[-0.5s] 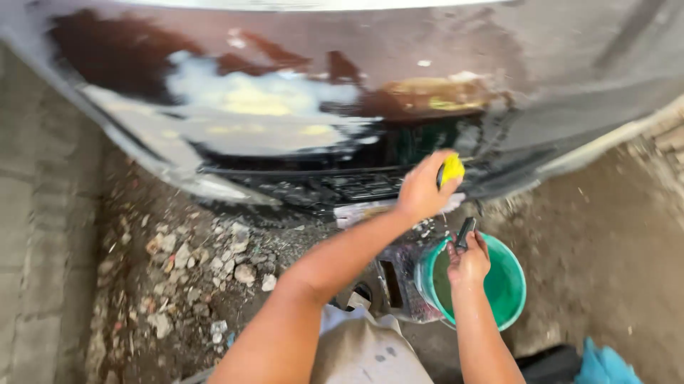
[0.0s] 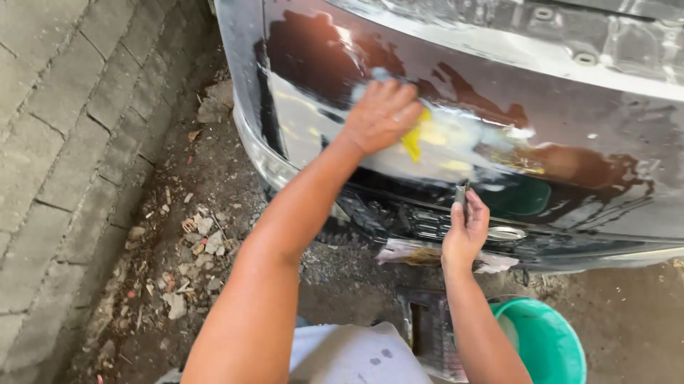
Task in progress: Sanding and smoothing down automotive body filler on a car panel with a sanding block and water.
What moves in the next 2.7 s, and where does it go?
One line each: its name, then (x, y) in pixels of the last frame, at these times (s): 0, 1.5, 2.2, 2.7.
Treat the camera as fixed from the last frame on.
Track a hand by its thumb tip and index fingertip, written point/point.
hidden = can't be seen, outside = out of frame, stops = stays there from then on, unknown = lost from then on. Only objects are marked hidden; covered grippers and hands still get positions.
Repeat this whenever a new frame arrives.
yellow sponge cloth: (414, 130) (299, 42) (292, 28) (287, 34)
dark sanding block: (462, 199) (308, 101) (298, 145) (299, 109)
left hand: (413, 120)/(411, 110) (299, 48)/(301, 5) (292, 11)/outside (309, 35)/outside
right hand: (458, 205)/(467, 195) (312, 118)/(305, 104) (306, 157)/(295, 141) (307, 132)/(295, 109)

